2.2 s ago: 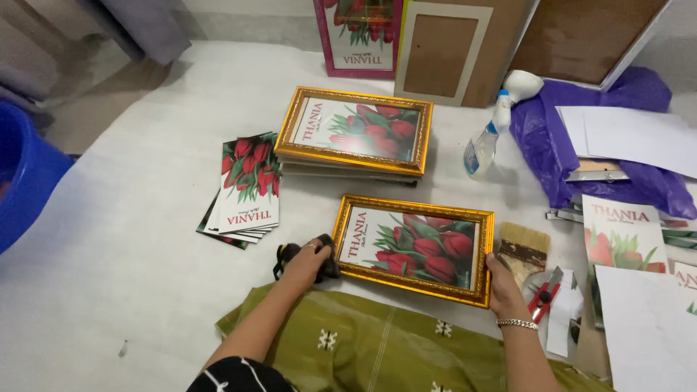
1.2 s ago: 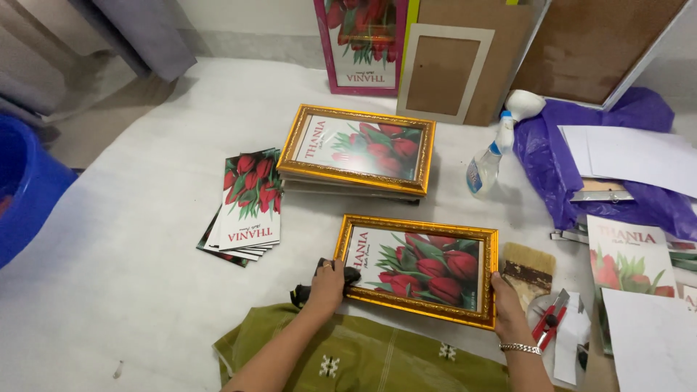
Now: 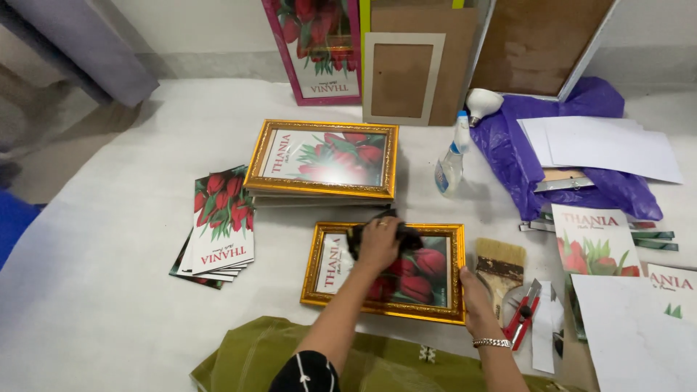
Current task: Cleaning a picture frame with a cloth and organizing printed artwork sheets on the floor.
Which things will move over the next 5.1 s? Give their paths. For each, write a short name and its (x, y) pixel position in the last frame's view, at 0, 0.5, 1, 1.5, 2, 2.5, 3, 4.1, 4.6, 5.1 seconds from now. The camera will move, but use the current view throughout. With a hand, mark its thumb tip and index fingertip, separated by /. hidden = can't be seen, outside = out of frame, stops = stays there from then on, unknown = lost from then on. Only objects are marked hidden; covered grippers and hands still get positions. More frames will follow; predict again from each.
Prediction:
black cleaning cloth: (384, 236) (442, 284) (447, 266) (448, 245) (433, 317) (449, 239) (442, 304) (304, 259) (314, 234) (446, 234)
left hand: (394, 238)/(399, 220) (468, 296)/(471, 275) (472, 268)/(470, 252) (473, 247)/(467, 232) (457, 338)/(460, 316) (469, 235)/(464, 221) (465, 317)/(469, 297) (316, 254)/(316, 235) (330, 229)/(327, 213) (460, 243)/(469, 226)
right hand: (465, 270)/(454, 270) (502, 269)/(457, 277) (504, 269)/(465, 261) (509, 271)/(457, 265) (498, 266)/(441, 269) (509, 270)/(448, 266) (511, 267)/(452, 267) (460, 274)/(452, 269) stops

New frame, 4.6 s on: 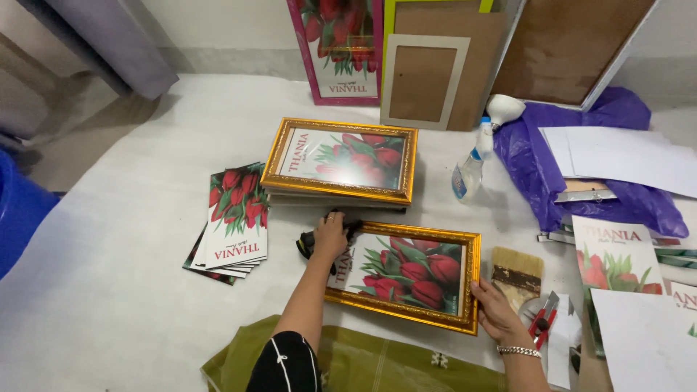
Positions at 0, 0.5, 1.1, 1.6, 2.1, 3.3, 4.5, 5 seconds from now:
black cleaning cloth: (327, 236) (463, 243) (456, 284) (359, 297) (318, 285) (440, 238) (472, 250) (469, 261)
left hand: (343, 232)/(341, 216) (477, 253)/(487, 236) (476, 305)/(485, 280) (377, 307)/(388, 301) (329, 294)/(334, 269) (455, 237)/(444, 219) (488, 261)/(489, 238) (482, 270)/(484, 248)
right hand: (471, 286)/(462, 280) (473, 288)/(474, 280) (520, 271)/(480, 281) (473, 276)/(468, 270) (482, 280)/(473, 278) (477, 283)/(474, 279) (531, 273)/(479, 270) (530, 280)/(477, 271)

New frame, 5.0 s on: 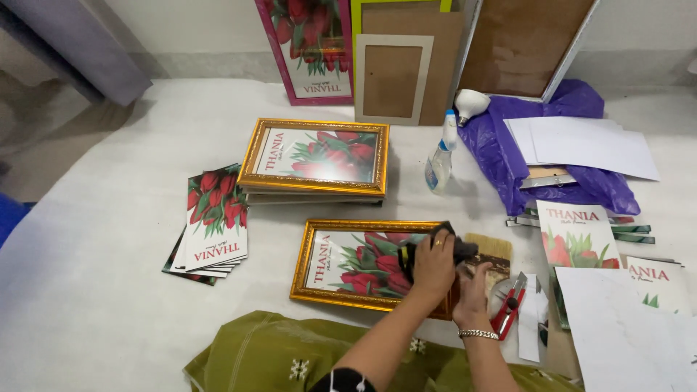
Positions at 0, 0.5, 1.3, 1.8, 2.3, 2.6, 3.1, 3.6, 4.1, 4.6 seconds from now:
black cleaning cloth: (437, 249) (407, 301) (385, 300) (299, 273) (302, 267) (301, 264) (394, 234) (373, 231) (375, 237) (415, 263)
left hand: (449, 257)/(450, 236) (414, 312)/(425, 295) (400, 306)/(408, 290) (311, 275)/(304, 254) (315, 270)/(307, 249) (316, 261)/(304, 244) (410, 242)/(406, 222) (388, 234)/(380, 218) (383, 246)/(383, 224) (430, 274)/(424, 248)
right hand: (493, 263)/(447, 259) (475, 256)/(441, 266) (458, 262)/(448, 263) (458, 260)/(448, 262) (459, 263)/(449, 263) (456, 262)/(449, 262) (455, 266)/(452, 264) (453, 262)/(447, 261) (471, 258)/(442, 264) (460, 261)/(449, 259)

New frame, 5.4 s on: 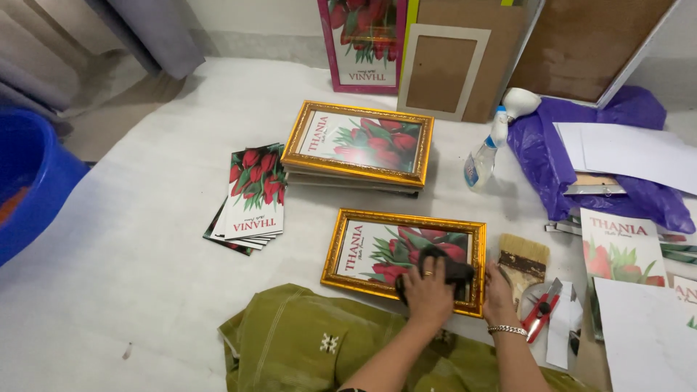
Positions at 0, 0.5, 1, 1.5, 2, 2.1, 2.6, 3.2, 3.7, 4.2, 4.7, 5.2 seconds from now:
gold picture frame with tulip print: (405, 261) (408, 262) (412, 268) (417, 264) (425, 257) (426, 255) (420, 258) (420, 263) (424, 253) (416, 268) (410, 261) (407, 264)
black cleaning cloth: (435, 271) (356, 250) (307, 241) stops
left hand: (450, 285)/(437, 258) (357, 259)/(363, 243) (333, 235)/(324, 221) (339, 225)/(348, 241) (332, 226)/(347, 221) (325, 228)/(341, 220) (326, 229)/(337, 240) (341, 216)/(334, 234) (344, 231)/(349, 231) (344, 233)/(344, 248) (294, 236)/(300, 241) (238, 223)/(201, 224)
right hand: (492, 261)/(481, 262) (489, 264)/(474, 262) (493, 270)/(483, 267) (509, 261)/(504, 259) (532, 260)/(507, 249) (537, 259)/(514, 247) (524, 262)/(511, 258) (519, 267)/(509, 262) (521, 265)/(494, 258) (507, 262)/(501, 263) (492, 261)/(477, 269) (478, 273)/(472, 285)

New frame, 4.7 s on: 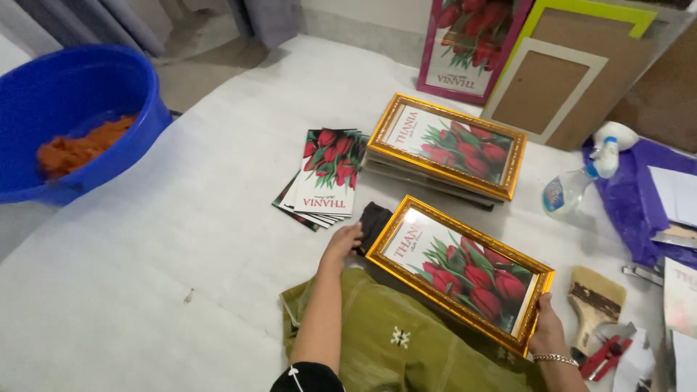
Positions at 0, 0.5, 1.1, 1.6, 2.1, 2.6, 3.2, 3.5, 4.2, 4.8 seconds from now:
stack of red tulip prints: (327, 176) (321, 171) (309, 176) (427, 223) (577, 314) (629, 329) (655, 324) outside outside outside
left hand: (358, 223)/(359, 229) (302, 200)/(268, 192) (290, 206)/(281, 202) (385, 284)/(374, 270) (482, 294)/(458, 260) (510, 282)/(529, 262) (503, 280)/(506, 265) (536, 250)/(527, 231) (566, 233)/(555, 232) (583, 278)/(563, 266)
right hand: (550, 293)/(530, 297) (532, 300)/(522, 312) (397, 248)/(397, 242) (443, 234)/(449, 230) (558, 323)/(565, 304) (576, 344)/(580, 332) (571, 311)/(591, 298) (606, 304)/(596, 302) (689, 275)/outside (664, 277)/(684, 264)

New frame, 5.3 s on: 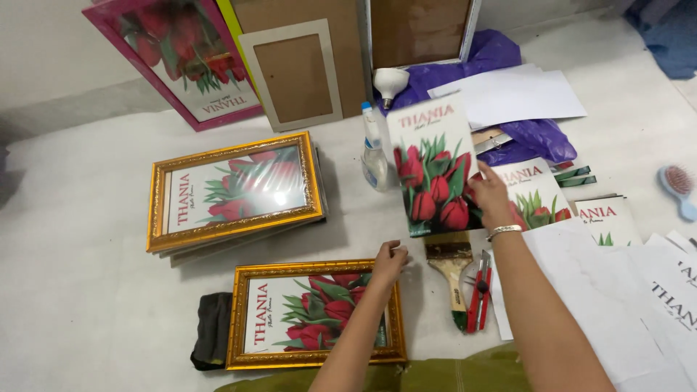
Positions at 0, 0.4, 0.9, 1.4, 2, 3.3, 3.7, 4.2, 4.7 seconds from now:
stack of red tulip prints: (436, 167) (460, 176) (460, 176) (460, 176) hidden hidden hidden hidden hidden
single red tulip print: (533, 198) (521, 205) (565, 174) (442, 204) (425, 190) stops
grayscale tulip print sheet: (566, 283) (566, 283) (566, 283) (566, 283) (550, 296) (502, 275) (482, 269) (460, 304) (442, 239)
grayscale tulip print sheet: (621, 310) (621, 310) (621, 310) (621, 310) (621, 310) (610, 322) (545, 249) (492, 265) (489, 268)
left hand: (404, 247)/(398, 244) (409, 254)/(395, 244) (424, 247)/(405, 225) (434, 246)/(406, 232) (469, 282)/(446, 252) (468, 288)/(466, 261) (463, 273)/(462, 253) (462, 266)/(456, 270) (455, 253)/(450, 256)
right hand: (469, 182)/(478, 161) (518, 197)/(543, 186) (605, 176)/(611, 168) (515, 211)/(535, 194) (573, 301)/(600, 291) (619, 330)/(652, 320) (531, 267)/(541, 254) (523, 276)/(528, 278) (491, 275)/(498, 272)

